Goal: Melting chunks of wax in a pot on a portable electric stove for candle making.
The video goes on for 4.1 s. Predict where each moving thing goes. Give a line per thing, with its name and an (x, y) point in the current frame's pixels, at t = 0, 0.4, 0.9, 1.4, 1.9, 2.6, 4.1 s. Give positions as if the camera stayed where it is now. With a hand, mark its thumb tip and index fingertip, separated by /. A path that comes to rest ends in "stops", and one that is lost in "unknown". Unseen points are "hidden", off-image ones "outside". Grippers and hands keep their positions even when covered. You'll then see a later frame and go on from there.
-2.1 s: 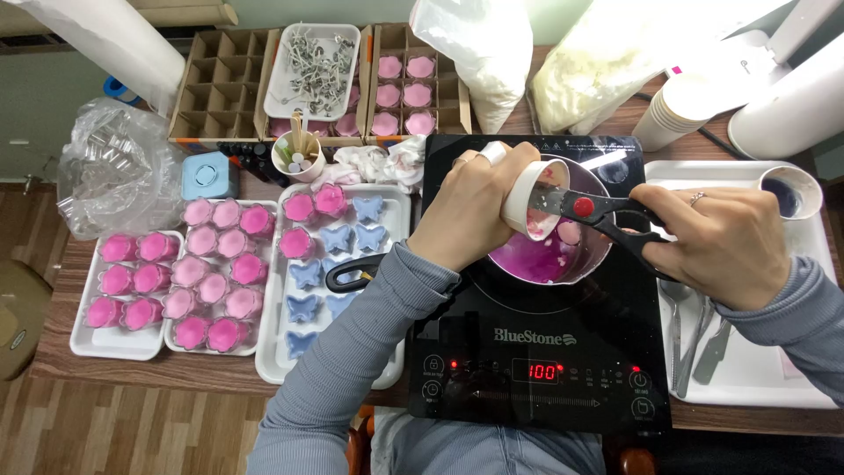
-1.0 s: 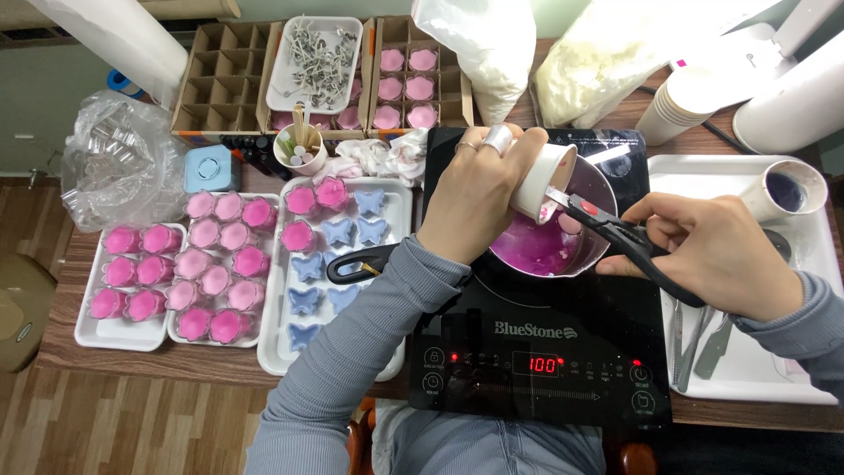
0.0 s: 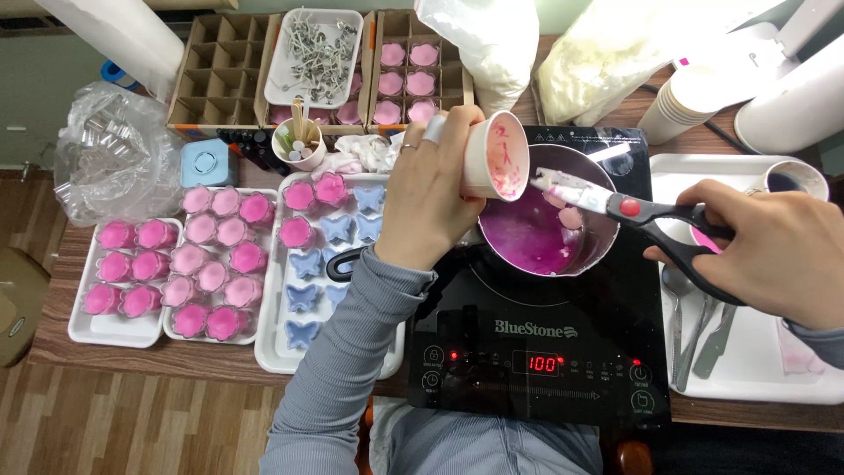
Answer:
white paper cup with pale pink wax chunks: (493, 156) (505, 183) (513, 185) (514, 179) (519, 189) (522, 182) (508, 161)
black-handled scissors with red pivot: (641, 211) (637, 216) (659, 214) (658, 222) (615, 204) (606, 202) (638, 221)
left hand: (475, 191)/(478, 123) (517, 204)/(502, 139) (509, 199)/(507, 139) (508, 196)/(507, 132) (500, 188)/(515, 141) (494, 183)/(516, 134) (497, 202)/(486, 127)
right hand: (654, 261)/(692, 214) (677, 237)/(699, 202) (673, 251)/(706, 205) (677, 273)/(702, 215) (638, 250)/(684, 183) (686, 222)/(687, 190) (682, 227)/(706, 214)

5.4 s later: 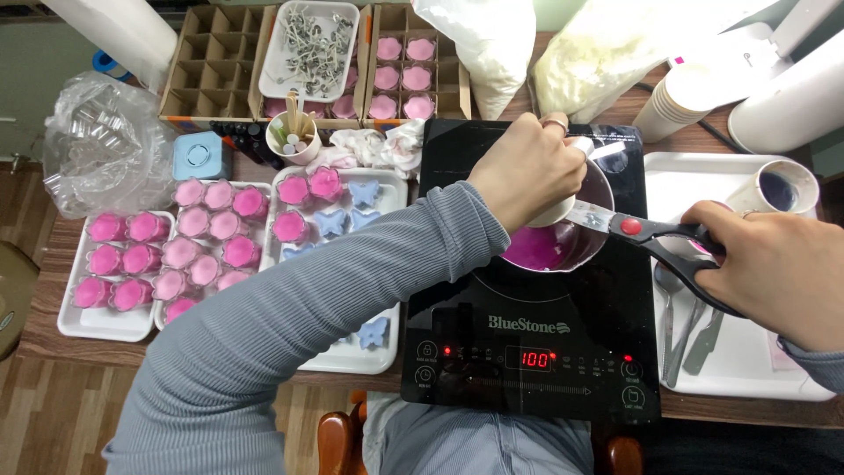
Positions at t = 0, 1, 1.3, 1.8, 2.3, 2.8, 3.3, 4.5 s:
white paper cup with pale pink wax chunks: (551, 206) (527, 153) (523, 158) (533, 159) (545, 162) (540, 163) (545, 160) (539, 170)
black-handled scissors with red pivot: (641, 230) (632, 206) (627, 204) (606, 196) (607, 198) (605, 201) (600, 200) (632, 242)
left hand: (548, 179)/(544, 164) (520, 190)/(540, 112) (519, 184)/(541, 119) (542, 203)/(562, 117) (556, 207)/(571, 114) (548, 208)/(566, 126) (552, 203)/(566, 117) (545, 140)/(558, 125)
right hand: (688, 267)/(701, 236) (630, 251)/(673, 208) (653, 247)/(686, 200) (647, 234)/(676, 199) (663, 232)/(670, 192) (672, 224)/(677, 207) (642, 224)/(664, 211) (632, 289)/(656, 265)

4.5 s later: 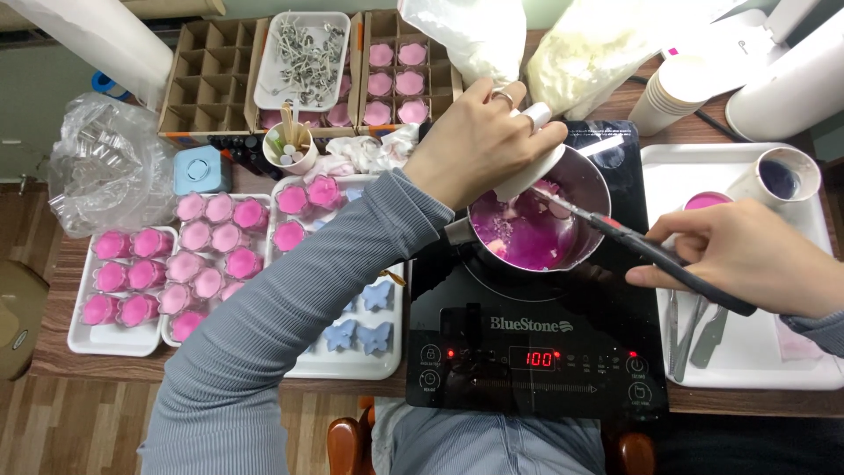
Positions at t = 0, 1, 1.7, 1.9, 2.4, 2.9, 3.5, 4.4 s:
white paper cup with pale pink wax chunks: (529, 169) (522, 138) (527, 131) (533, 130) (527, 159) (530, 178) (531, 178) (525, 147)
black-handled scissors with red pivot: (626, 237) (609, 169) (603, 162) (612, 152) (616, 178) (638, 205) (624, 208) (629, 180)
left hand: (534, 138)/(546, 124) (541, 167)/(525, 91) (551, 181)/(534, 92) (547, 164)/(539, 94) (544, 169)/(544, 116) (544, 156)/(544, 141) (541, 145)/(541, 140) (541, 184)/(527, 104)
right hand: (629, 284)/(653, 259) (638, 216)/(656, 164) (657, 192)/(668, 155) (668, 185)/(670, 143) (672, 207)/(670, 159) (698, 246)/(700, 195) (669, 245)/(682, 201) (689, 223)/(702, 175)

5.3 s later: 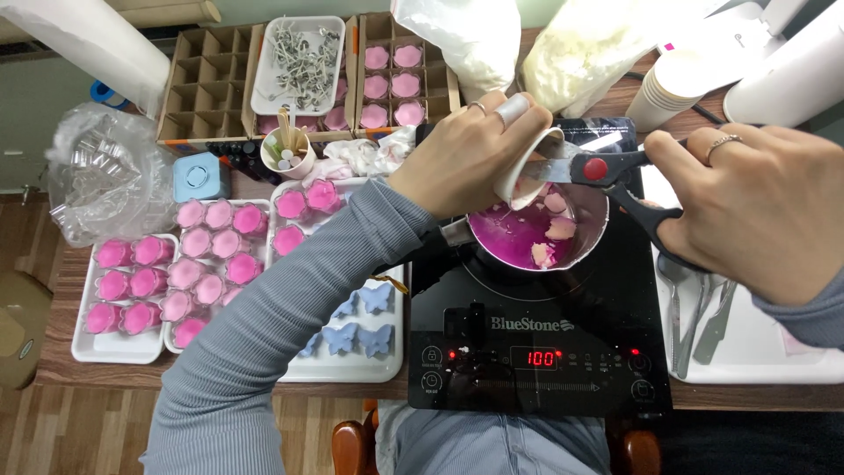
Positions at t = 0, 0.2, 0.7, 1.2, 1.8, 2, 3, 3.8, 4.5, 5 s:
white paper cup with pale pink wax chunks: (525, 164) (525, 167) (525, 173) (526, 174) (517, 152) (522, 155) (531, 165) (546, 178) (552, 190) (544, 193)
black-handled scissors with red pivot: (607, 172) (606, 171) (597, 175) (601, 175) (610, 204) (605, 199) (594, 198) (621, 214) (627, 224) (628, 223)
left hand: (547, 173)/(539, 123) (548, 185)/(539, 131) (544, 170)/(533, 136) (546, 181)/(534, 130) (522, 188)/(534, 105) (527, 186)/(540, 104) (537, 147)/(546, 119) (558, 153)/(560, 133) (560, 153)/(544, 146) (554, 166)/(524, 152)
right hand: (657, 204)/(679, 155) (673, 191)/(674, 144) (639, 193)/(669, 163) (647, 195)/(681, 172) (604, 264)/(641, 213) (595, 259)/(628, 206) (588, 262)/(620, 201) (615, 263)/(641, 225) (651, 262)/(677, 229) (692, 255)/(691, 227)

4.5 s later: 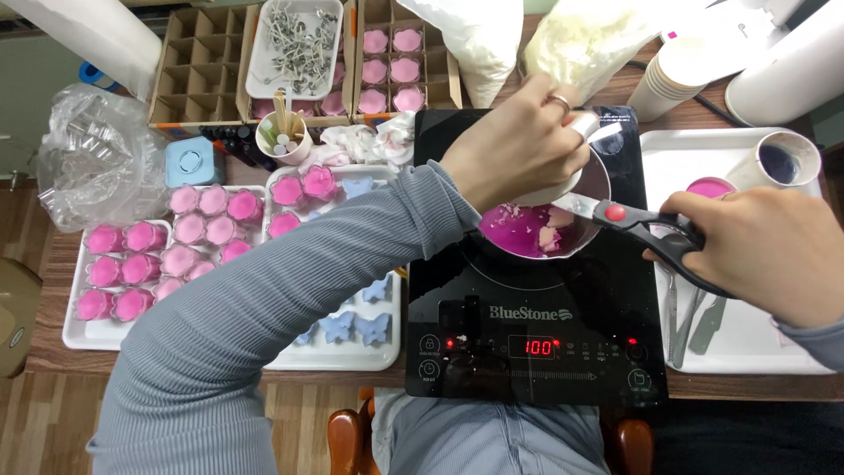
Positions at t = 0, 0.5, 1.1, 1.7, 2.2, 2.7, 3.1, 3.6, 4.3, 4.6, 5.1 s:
white paper cup with pale pink wax chunks: (551, 182) (543, 185) (537, 188) (527, 165) (526, 141) (536, 159) (534, 164) (526, 162) (525, 170) (526, 163) (519, 167)
black-handled scissors with red pivot: (626, 216) (628, 216) (626, 210) (649, 201) (635, 173) (608, 177) (601, 175) (593, 176) (603, 197) (613, 211) (627, 214)
left hand: (560, 144)/(543, 137) (554, 157)/(523, 143) (537, 163)/(537, 148) (524, 141)/(545, 115) (521, 173)/(546, 97) (538, 167)/(557, 113) (532, 171)/(549, 122) (532, 177)/(539, 125) (525, 196)/(549, 130) (531, 179)/(548, 124) (500, 158)/(510, 100)
right hand: (649, 255)/(677, 222) (691, 248)/(691, 220) (680, 240)/(691, 213) (679, 236)/(695, 196) (692, 212)/(709, 156) (691, 205)/(679, 173) (668, 194)/(667, 158) (647, 195)/(661, 179) (606, 247)/(626, 201) (607, 257)/(619, 210) (621, 260)/(646, 219)

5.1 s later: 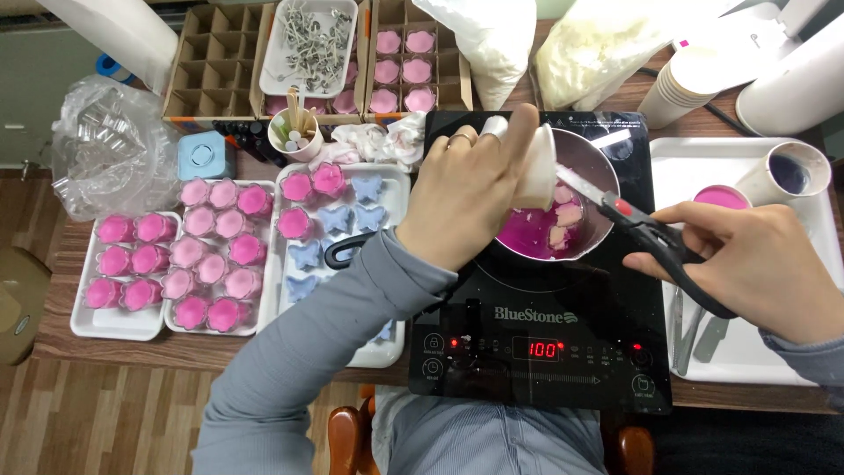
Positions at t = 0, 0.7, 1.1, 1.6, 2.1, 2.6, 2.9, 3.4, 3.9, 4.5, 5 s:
white paper cup with pale pink wax chunks: (530, 168) (552, 174) (548, 178) (516, 177) (536, 193) (546, 205) (604, 209) (699, 244) (724, 266) (741, 283) (744, 291)
black-handled scissors with red pivot: (636, 218) (636, 214) (647, 206) (651, 233) (639, 250) (616, 258) (647, 265) (747, 306) (798, 311) stops
left hand: (511, 159)/(523, 101) (552, 170)/(535, 161) (550, 179)/(524, 170) (513, 220)/(502, 136) (540, 233)/(515, 150) (556, 245)/(526, 164) (620, 250)/(591, 162) (700, 284)/(700, 188) (722, 310)/(730, 218) (731, 326)/(749, 229) (729, 330)/(743, 237)
right hand: (629, 263)/(655, 223) (676, 230)/(685, 202) (700, 239)/(699, 190) (643, 287)/(643, 257) (643, 291)/(609, 279) (616, 303)/(595, 289) (624, 317)/(615, 277) (710, 333)/(712, 306) (762, 336)/(802, 330) (699, 315)/(707, 328) (710, 317)/(722, 321)

